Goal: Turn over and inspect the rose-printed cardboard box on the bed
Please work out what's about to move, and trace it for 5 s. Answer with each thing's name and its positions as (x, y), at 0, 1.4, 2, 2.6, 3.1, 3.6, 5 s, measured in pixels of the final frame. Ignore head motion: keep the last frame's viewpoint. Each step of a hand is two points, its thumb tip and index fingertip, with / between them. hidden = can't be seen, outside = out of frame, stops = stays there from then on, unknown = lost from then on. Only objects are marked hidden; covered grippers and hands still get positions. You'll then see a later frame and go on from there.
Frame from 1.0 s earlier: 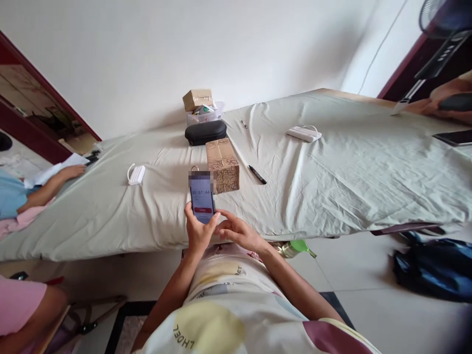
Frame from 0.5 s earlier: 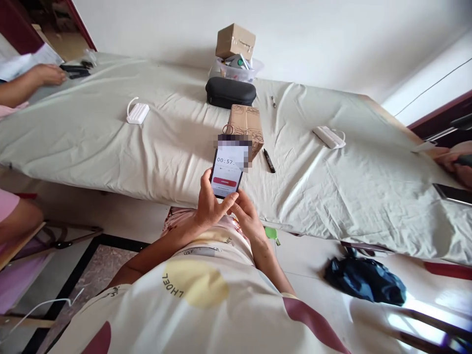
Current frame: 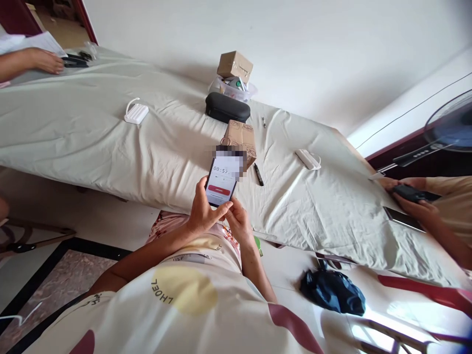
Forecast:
rose-printed cardboard box: (240, 141) (246, 146) (231, 147) (230, 148) (229, 153) stops
smartphone with lit timer screen: (223, 178) (169, 162) stops
right hand: (223, 205)/(218, 200) (261, 158)/(258, 153) (240, 171)/(238, 167) (237, 166)/(244, 153) (241, 166)/(242, 158) (229, 171)/(229, 159) (257, 162)/(251, 165)

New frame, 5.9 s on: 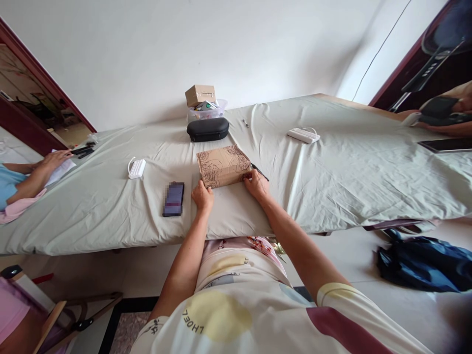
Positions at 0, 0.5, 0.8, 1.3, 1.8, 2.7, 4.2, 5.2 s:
left hand: (207, 188)/(204, 182) (223, 182)/(198, 175) (223, 181)/(197, 176) (210, 179)/(193, 173) (201, 180)/(200, 180) (204, 180)/(201, 175) (212, 183)/(208, 169) (206, 186)/(198, 175)
right hand: (244, 177)/(245, 175) (231, 177)/(247, 159) (229, 177)/(245, 159) (250, 169)/(252, 159) (245, 172)/(245, 170) (247, 170)/(251, 162) (241, 175)/(235, 164) (243, 180)/(244, 168)

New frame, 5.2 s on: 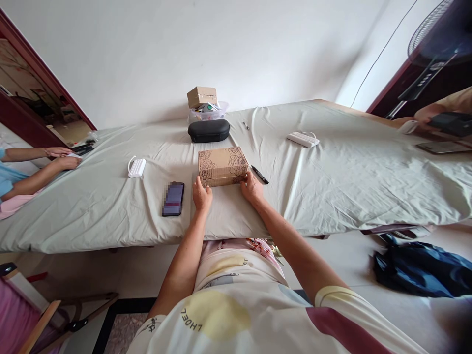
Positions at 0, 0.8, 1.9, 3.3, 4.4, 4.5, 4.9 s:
left hand: (206, 187)/(199, 176) (220, 186)/(194, 174) (209, 185)/(194, 176) (208, 181)/(207, 172) (214, 190)/(214, 188) stops
right hand: (242, 182)/(244, 170) (227, 182)/(250, 162) (228, 187)/(234, 190) (243, 174)/(242, 174) (236, 186)/(237, 185) (237, 185)/(237, 184) (239, 180)/(238, 180)

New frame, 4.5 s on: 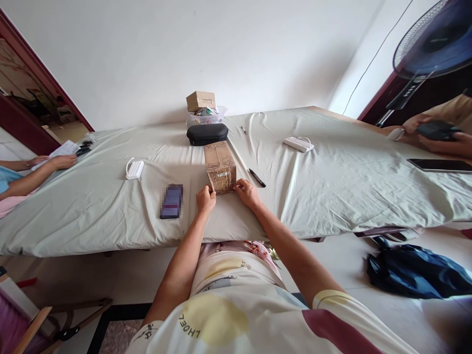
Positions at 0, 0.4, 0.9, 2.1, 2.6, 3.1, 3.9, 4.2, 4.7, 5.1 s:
left hand: (212, 192)/(212, 192) (215, 191)/(214, 193) (209, 188)/(202, 177) (213, 188)/(213, 189) (213, 188)/(213, 183) (211, 192)/(214, 193) (208, 191)/(210, 192) (207, 187)/(203, 178) (205, 193)/(206, 187) (200, 194)/(201, 188)
right hand: (235, 187)/(234, 186) (237, 183)/(236, 182) (243, 178)/(242, 175) (243, 179)/(244, 178) (245, 178)/(248, 173) (235, 188)/(237, 188) (241, 182)/(236, 179) (243, 181)/(238, 180) (236, 184)/(239, 179) (230, 190)/(230, 177)

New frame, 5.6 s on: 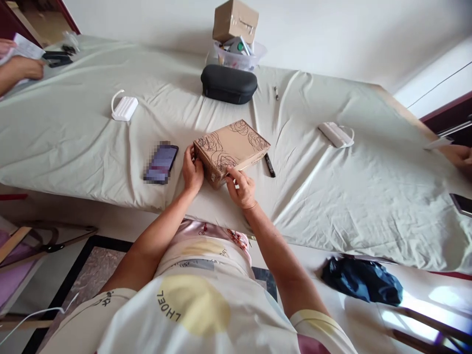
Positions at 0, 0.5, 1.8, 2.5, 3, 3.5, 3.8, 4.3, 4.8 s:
rose-printed cardboard box: (231, 151) (230, 151) (227, 146) (234, 146) (229, 143) (231, 138) (225, 137) (232, 136) (227, 139)
left hand: (195, 161)/(193, 146) (208, 162)/(203, 146) (209, 158)/(192, 143) (213, 137)/(212, 129) (221, 144)/(219, 129) (230, 155)/(228, 140) (219, 157)/(216, 142) (209, 156)/(208, 148) (204, 162)/(206, 162)
right hand: (226, 180)/(221, 169) (221, 179)/(216, 164) (248, 170)/(250, 160) (262, 147)/(259, 147) (243, 153)/(242, 149) (250, 148)/(248, 140) (245, 158)/(245, 155) (245, 160)/(251, 151) (239, 169)/(239, 168)

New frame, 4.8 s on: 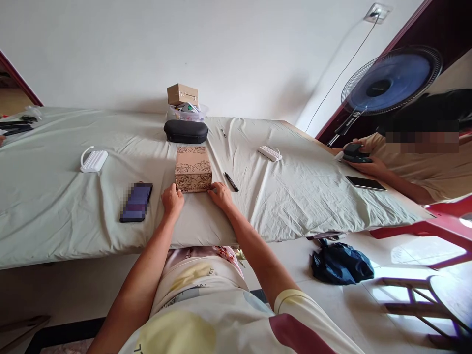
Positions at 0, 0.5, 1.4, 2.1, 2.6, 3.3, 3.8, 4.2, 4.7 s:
left hand: (178, 191)/(180, 190) (182, 190)/(181, 189) (181, 187)/(177, 178) (187, 189)/(184, 191) (183, 183)/(168, 170) (186, 183)/(177, 174) (195, 185)/(186, 177) (185, 183)/(181, 174) (193, 187)/(189, 177)
right hand: (209, 190)/(209, 190) (212, 183)/(215, 181) (205, 190)/(205, 177) (205, 185)/(210, 171) (212, 181)/(215, 170) (214, 181)/(215, 173) (200, 185)/(207, 180) (208, 186)/(206, 178) (204, 186)/(199, 177)

